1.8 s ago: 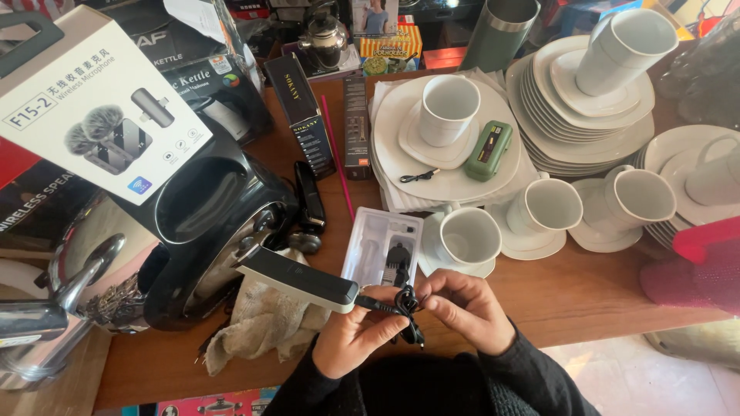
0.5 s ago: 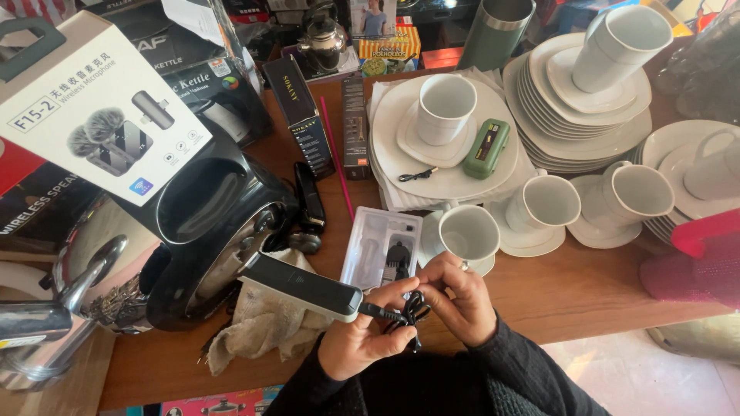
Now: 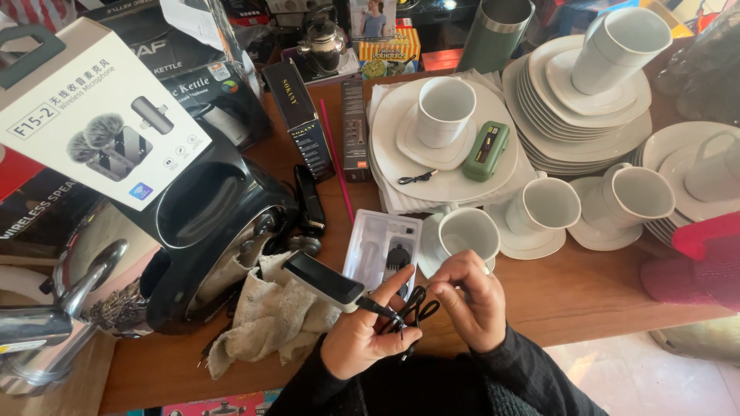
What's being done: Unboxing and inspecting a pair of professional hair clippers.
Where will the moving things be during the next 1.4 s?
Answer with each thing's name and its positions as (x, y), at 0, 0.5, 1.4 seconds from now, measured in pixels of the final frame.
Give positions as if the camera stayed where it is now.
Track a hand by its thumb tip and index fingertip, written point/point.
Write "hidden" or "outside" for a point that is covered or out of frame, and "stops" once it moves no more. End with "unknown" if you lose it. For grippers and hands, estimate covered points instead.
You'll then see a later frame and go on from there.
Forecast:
black and orange hair clipper: (325, 281) (325, 280) (341, 281)
black charging cable: (412, 315) (416, 319) (414, 346)
left hand: (415, 337)/(409, 272) (419, 346)/(413, 271) (406, 367)/(437, 318)
right hand: (436, 283)/(439, 283) (424, 279)/(425, 282) (411, 280)/(363, 266)

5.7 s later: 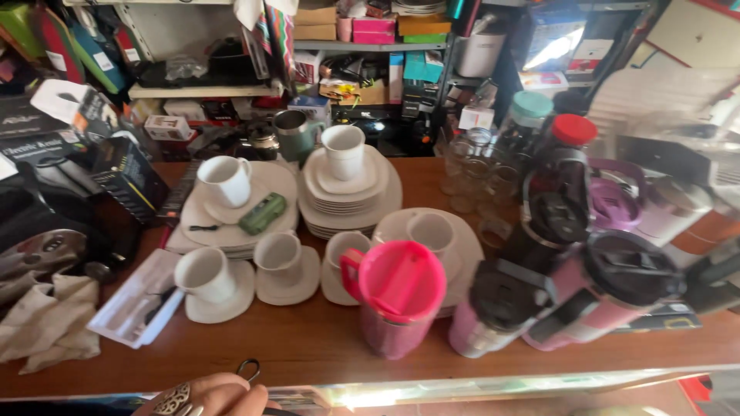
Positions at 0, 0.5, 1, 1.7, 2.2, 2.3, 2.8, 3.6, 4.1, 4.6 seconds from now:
black and orange hair clipper: hidden hidden (273, 298) (131, 266) (137, 251) (143, 256) (149, 248) (151, 263) (175, 274) (133, 250)
black charging cable: (249, 372) (306, 346) hidden hidden (127, 297) (133, 300) (146, 288) (79, 313) (77, 312) (105, 309)
left hand: outside/(268, 387) (275, 365)/(287, 334) (235, 308)/(234, 270) (126, 279)/(133, 270) (132, 280)/(124, 255) (139, 284)/(130, 260) (148, 274)/(135, 252) (115, 293)/(104, 268) (72, 288)/(89, 288) (109, 287)/(125, 271)

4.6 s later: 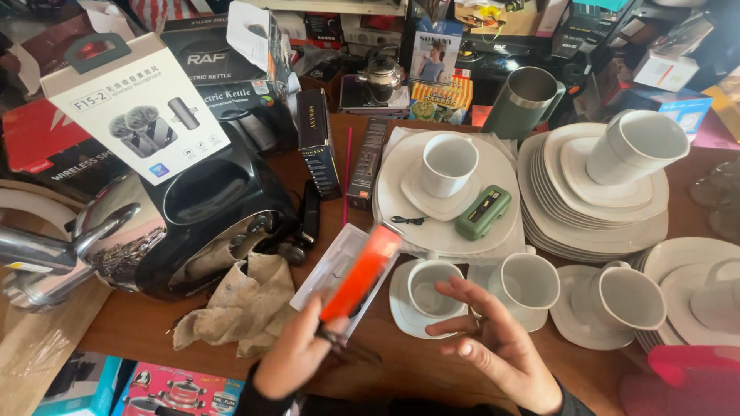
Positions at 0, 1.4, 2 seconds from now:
black charging cable: (345, 349) (320, 313) (330, 324)
left hand: (346, 323)/(346, 296) (306, 288)/(312, 273) (319, 304)/(324, 293)
right hand: (463, 347)/(456, 282) (537, 348)/(549, 320) (511, 358)/(510, 349)

